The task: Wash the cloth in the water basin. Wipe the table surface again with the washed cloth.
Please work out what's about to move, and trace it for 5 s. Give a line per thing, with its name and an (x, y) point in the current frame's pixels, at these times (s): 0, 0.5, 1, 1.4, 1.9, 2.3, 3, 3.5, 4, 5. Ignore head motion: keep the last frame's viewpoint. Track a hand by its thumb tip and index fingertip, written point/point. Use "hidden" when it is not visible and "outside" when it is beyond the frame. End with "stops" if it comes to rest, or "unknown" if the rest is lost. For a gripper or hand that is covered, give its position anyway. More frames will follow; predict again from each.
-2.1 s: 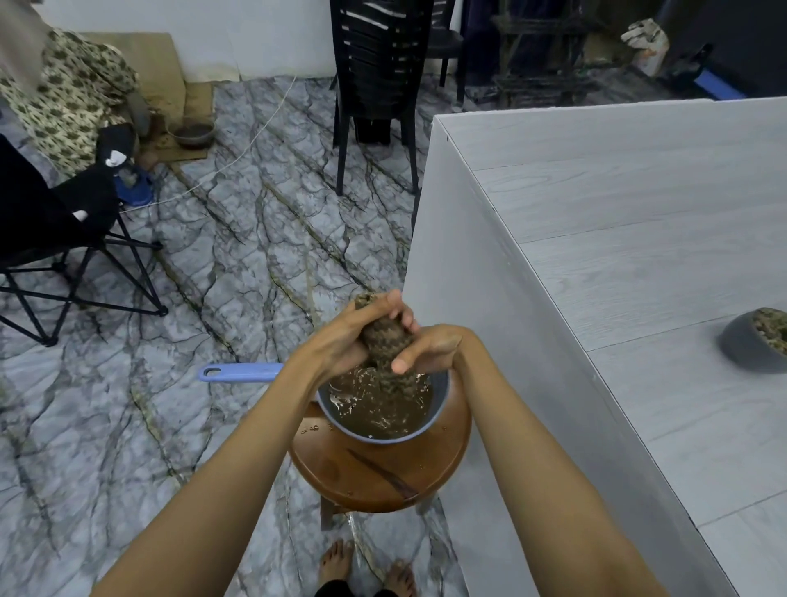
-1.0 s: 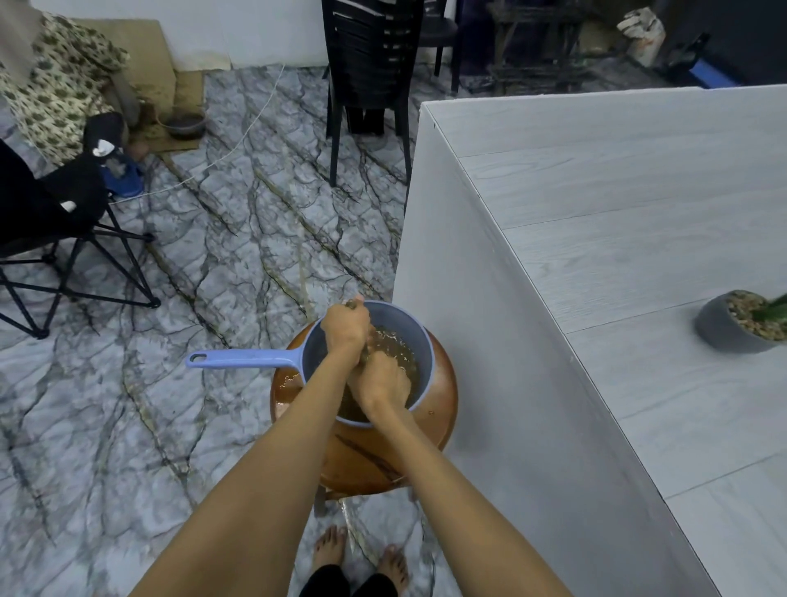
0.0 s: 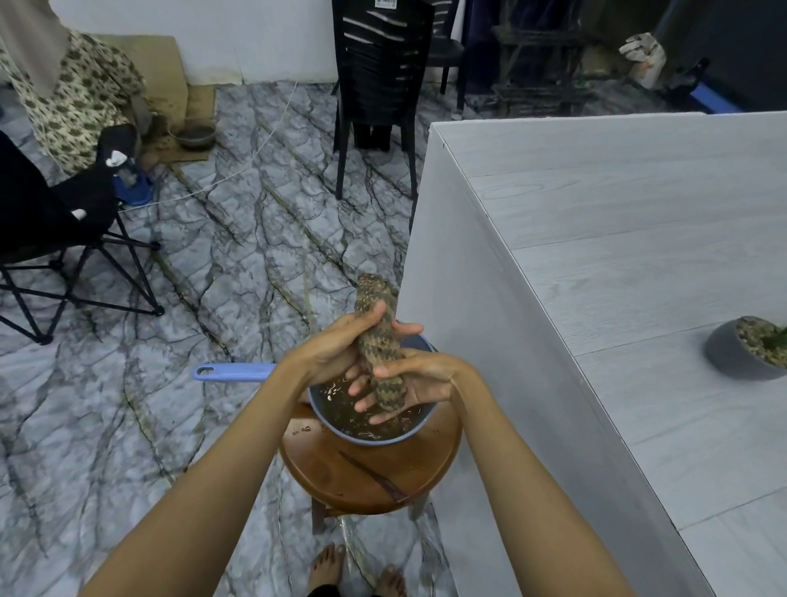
brown knitted cloth: (381, 345) (368, 339) (345, 336) (350, 331) (385, 330) (424, 320) outside outside outside hidden
left hand: (390, 308)/(407, 335) (386, 306)/(387, 329) (349, 309)/(357, 335) (362, 302)/(378, 329) (388, 308)/(403, 315) (427, 309)/(437, 300) outside outside outside outside
right hand: (364, 376)/(348, 377) (360, 385)/(363, 389) (366, 374)/(363, 376) (370, 368)/(370, 372) (375, 345)/(372, 328) (414, 326)/(432, 316) outside outside outside unknown

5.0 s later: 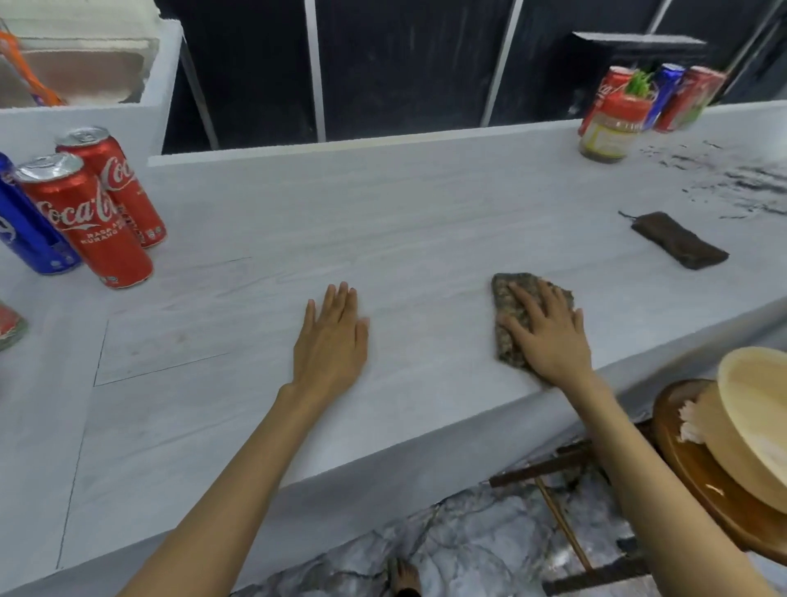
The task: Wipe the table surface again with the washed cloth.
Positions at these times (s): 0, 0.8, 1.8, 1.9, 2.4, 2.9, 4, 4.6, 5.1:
brown knitted cloth: (526, 318) (365, 257) (370, 171) (338, 174) (336, 179) (342, 216) (258, 332) (233, 283) (147, 422)
left hand: (360, 313)/(347, 281) (328, 248)/(314, 228) (265, 220)/(253, 205) (262, 218)/(249, 204) (260, 219)/(249, 204) (223, 290)/(207, 262) (92, 373)/(90, 334) (87, 370)/(79, 333) (21, 439)/(20, 389)
right hand: (500, 311)/(513, 280) (362, 245)/(359, 219) (357, 159)/(360, 148) (320, 167)/(319, 156) (321, 164)/(318, 156) (315, 212)/(306, 194) (221, 337)/(196, 307) (191, 284)/(187, 257) (41, 456)/(51, 393)

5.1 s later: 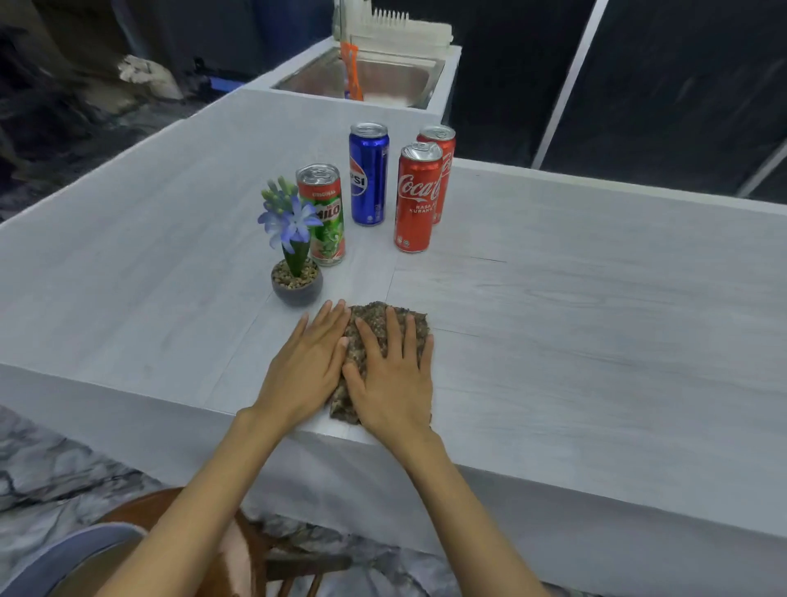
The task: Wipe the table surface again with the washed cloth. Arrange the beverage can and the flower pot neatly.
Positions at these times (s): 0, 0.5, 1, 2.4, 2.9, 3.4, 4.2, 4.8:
green Milo can: (323, 215) (323, 215) (328, 240) (586, 195) (612, 182) (612, 168) stops
red Coca-Cola can with dented top: (418, 198) (418, 198) (415, 200) (669, 200) (675, 186) (660, 172) stops
left hand: (342, 334)/(347, 299) (337, 336)/(342, 299) (349, 165)/(354, 144) (615, 171)/(621, 150) (633, 167)/(634, 132) (624, 177)/(601, 144) (555, 170)/(548, 156) (401, 181)/(346, 153)
right hand: (350, 352)/(364, 310) (348, 344)/(381, 302) (398, 185)/(436, 157) (663, 180)/(708, 166) (669, 170)/(700, 157) (645, 180)/(675, 156) (588, 208)/(580, 207) (417, 196)/(444, 155)

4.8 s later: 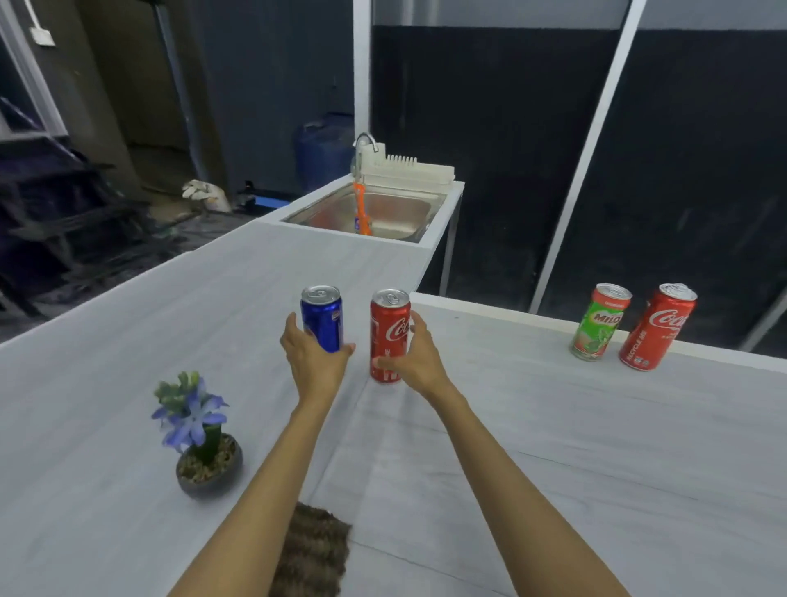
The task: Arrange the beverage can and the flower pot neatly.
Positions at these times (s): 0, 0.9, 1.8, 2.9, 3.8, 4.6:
red Coca-Cola can: (390, 335) (537, 319) (543, 303) stops
blue Pepsi can: (322, 327) (459, 315) (471, 291) stops
small gray pot with blue flower: (208, 459) hidden hidden (216, 458) (417, 302) (415, 306)
left hand: (353, 345)/(299, 315) (479, 324)/(448, 299) (480, 324)/(450, 299) (188, 447)/(195, 414) (373, 338)/(369, 319) (346, 376)/(348, 359)
right hand: (370, 361)/(405, 314) (514, 328)/(547, 307) (514, 335)/(551, 323) (197, 490)/(219, 433) (402, 313)/(424, 296) (394, 343)/(416, 327)

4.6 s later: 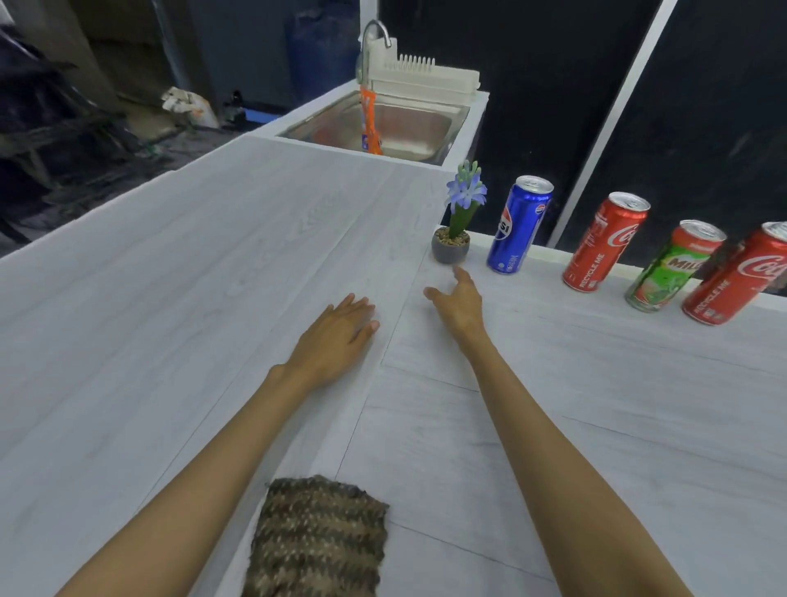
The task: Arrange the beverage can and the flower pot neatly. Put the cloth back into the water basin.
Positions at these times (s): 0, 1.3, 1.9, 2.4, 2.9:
brown knitted cloth: (320, 548) outside outside outside outside
left hand: (372, 325)/(372, 304) outside outside outside outside
right hand: (425, 287)/(450, 267) outside outside outside outside

